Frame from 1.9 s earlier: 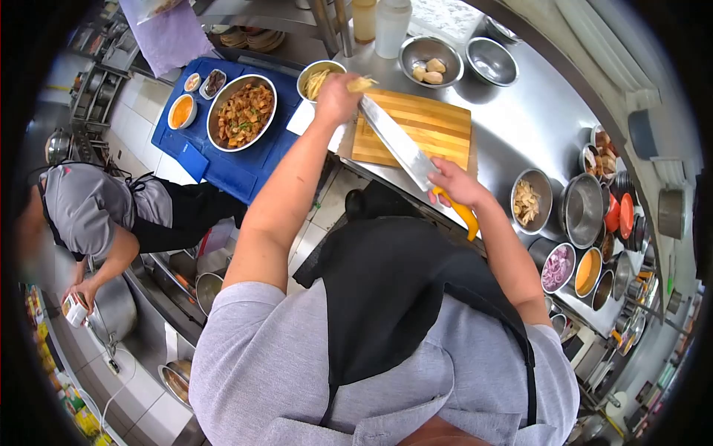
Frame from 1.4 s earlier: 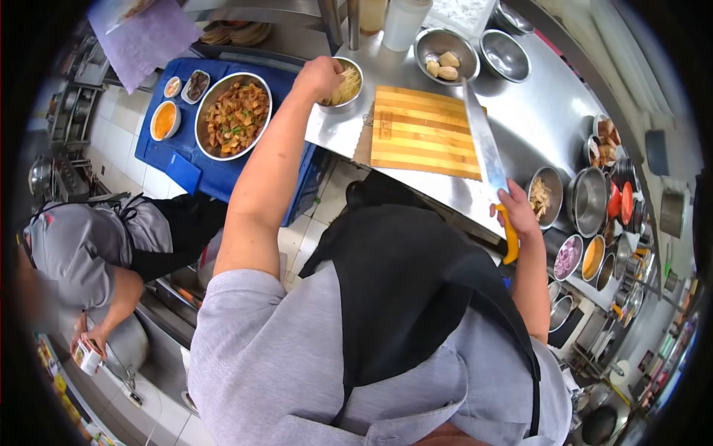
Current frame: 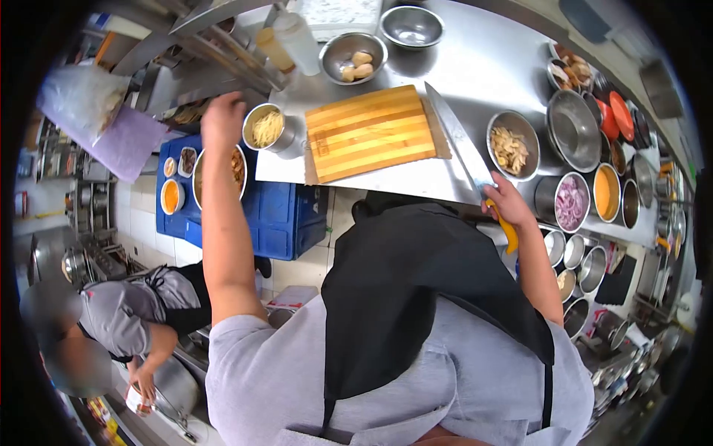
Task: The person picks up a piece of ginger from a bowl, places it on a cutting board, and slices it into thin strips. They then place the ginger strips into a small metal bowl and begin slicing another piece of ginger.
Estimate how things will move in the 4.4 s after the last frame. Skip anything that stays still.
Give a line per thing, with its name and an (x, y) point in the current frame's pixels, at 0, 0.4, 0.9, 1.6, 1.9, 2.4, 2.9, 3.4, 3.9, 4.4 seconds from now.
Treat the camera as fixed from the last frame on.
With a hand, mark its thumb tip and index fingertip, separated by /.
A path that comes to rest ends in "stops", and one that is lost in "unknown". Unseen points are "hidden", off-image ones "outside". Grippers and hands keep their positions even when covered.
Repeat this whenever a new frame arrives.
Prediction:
large knife with yellow handle: (477, 167) (481, 170) (473, 169) (477, 161) (424, 161) (443, 153) (433, 159) stops
peeled piece of ginger: (348, 74) (348, 74) (348, 74) (347, 75) (347, 136) (336, 142) (373, 138) stops
left hand: (239, 104)/(235, 95) (253, 116)/(247, 106) (334, 65)/(329, 56) (355, 79)/(344, 67) (345, 133)/(340, 130) (328, 139)/(325, 131) (370, 121)/(356, 115) (522, 138)/(612, 136) (643, 149)/(680, 128) (388, 117)/(387, 107)
right hand: (484, 188)/(481, 186) (490, 190)/(487, 184) (482, 193)/(479, 191) (488, 188)/(488, 189) (451, 182)/(455, 181) (459, 177)/(463, 176) (449, 180)/(453, 174) (441, 182)/(440, 170) (448, 179)/(450, 171) (458, 184)/(451, 173)

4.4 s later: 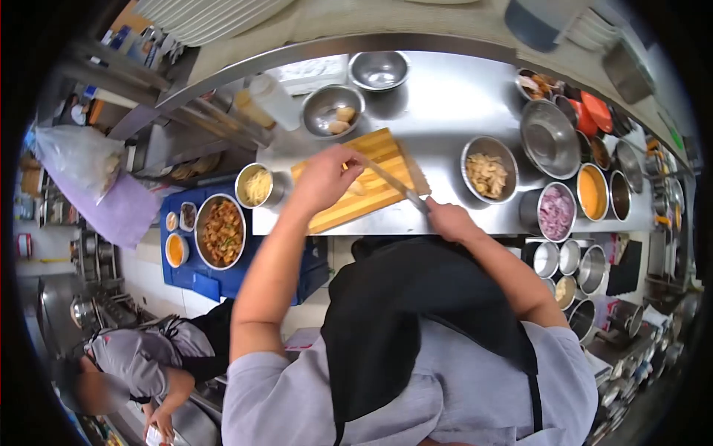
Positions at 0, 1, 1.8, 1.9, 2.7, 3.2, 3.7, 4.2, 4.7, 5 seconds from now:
large knife with yellow handle: (413, 197) (399, 206) (393, 202) (393, 204) (390, 204) (383, 203) (382, 200) (382, 201) (392, 209) (384, 204)
left hand: (360, 171)/(358, 161) (353, 188)/(351, 185) stops
right hand: (439, 217)/(432, 208) (427, 225)/(421, 216) (421, 222)/(416, 213) (421, 224)/(416, 216) (420, 225)/(415, 217) (410, 222)/(405, 214) (409, 218)/(403, 208) (409, 220)/(403, 211) (419, 229)/(414, 221) (413, 225)/(407, 217)

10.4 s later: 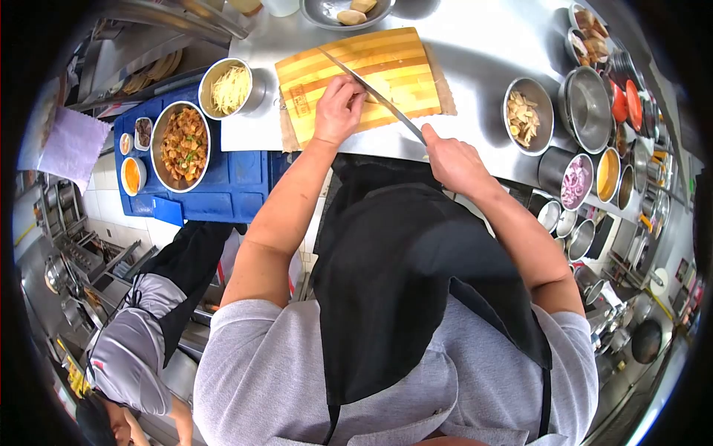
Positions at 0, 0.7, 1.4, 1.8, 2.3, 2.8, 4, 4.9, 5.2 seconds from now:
large knife with yellow handle: (407, 122) (404, 117) (458, 119) (482, 140) (473, 145) (475, 136) (438, 135) (428, 130) (426, 132)
peeled piece of ginger: (369, 98) (368, 96) (381, 88) (381, 91) (390, 95) (372, 82) (395, 97) stops
left hand: (363, 95)/(361, 91) (362, 98)/(364, 89) (359, 88)/(361, 71) (368, 90)/(375, 83) (396, 98)/(393, 80) (373, 89)/(365, 78) (390, 98)/(394, 90) stops
right hand: (441, 154)/(433, 139) (420, 135)/(415, 119) (469, 147)/(469, 132) (484, 165)/(488, 155) (477, 174)/(480, 161) (478, 164)/(481, 151) (461, 168)/(456, 153) (451, 163)/(448, 151) (447, 163)/(444, 151)

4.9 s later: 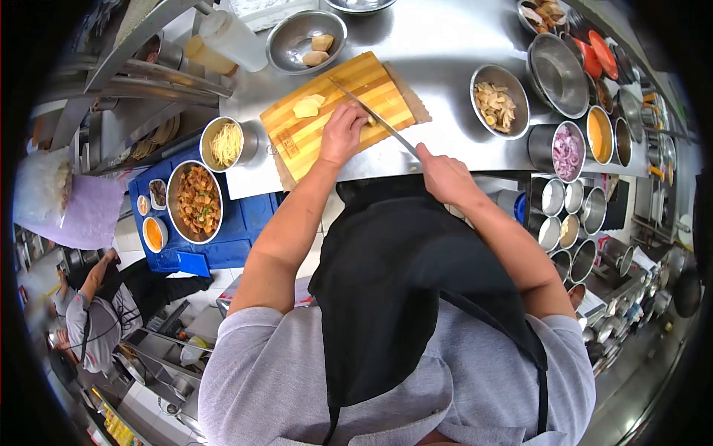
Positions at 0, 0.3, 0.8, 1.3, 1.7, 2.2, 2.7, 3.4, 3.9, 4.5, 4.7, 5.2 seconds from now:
right hand: (433, 168)/(428, 157) (430, 169)/(424, 158) (424, 166)/(419, 155) (425, 167)/(420, 154) (430, 173)/(425, 162) (443, 181)/(437, 169) (436, 171)/(430, 159) (424, 168)/(419, 156) (443, 178)/(438, 166) (426, 170)/(421, 160) (431, 169)/(426, 157) (443, 179)/(436, 166)

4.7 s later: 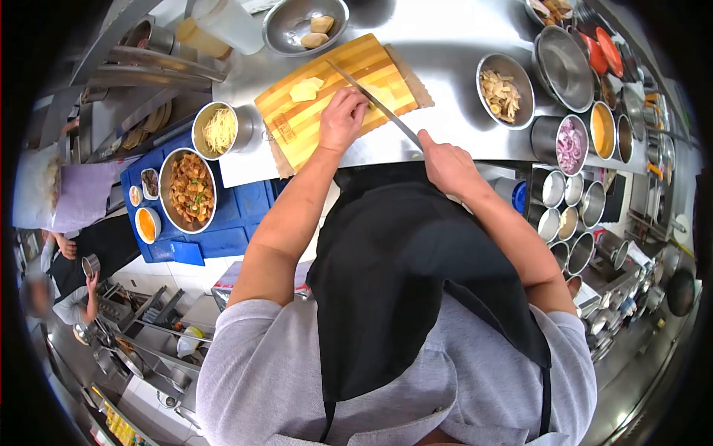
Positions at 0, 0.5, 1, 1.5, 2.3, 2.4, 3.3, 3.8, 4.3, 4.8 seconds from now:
right hand: (435, 157)/(430, 145) (447, 168)/(440, 154) (430, 161)/(425, 148) (441, 157)/(435, 144) (447, 166)/(439, 150) (445, 165)/(437, 149) (428, 157)/(422, 141) (441, 158)/(434, 146) (434, 159)/(428, 146) (430, 160)/(424, 146)

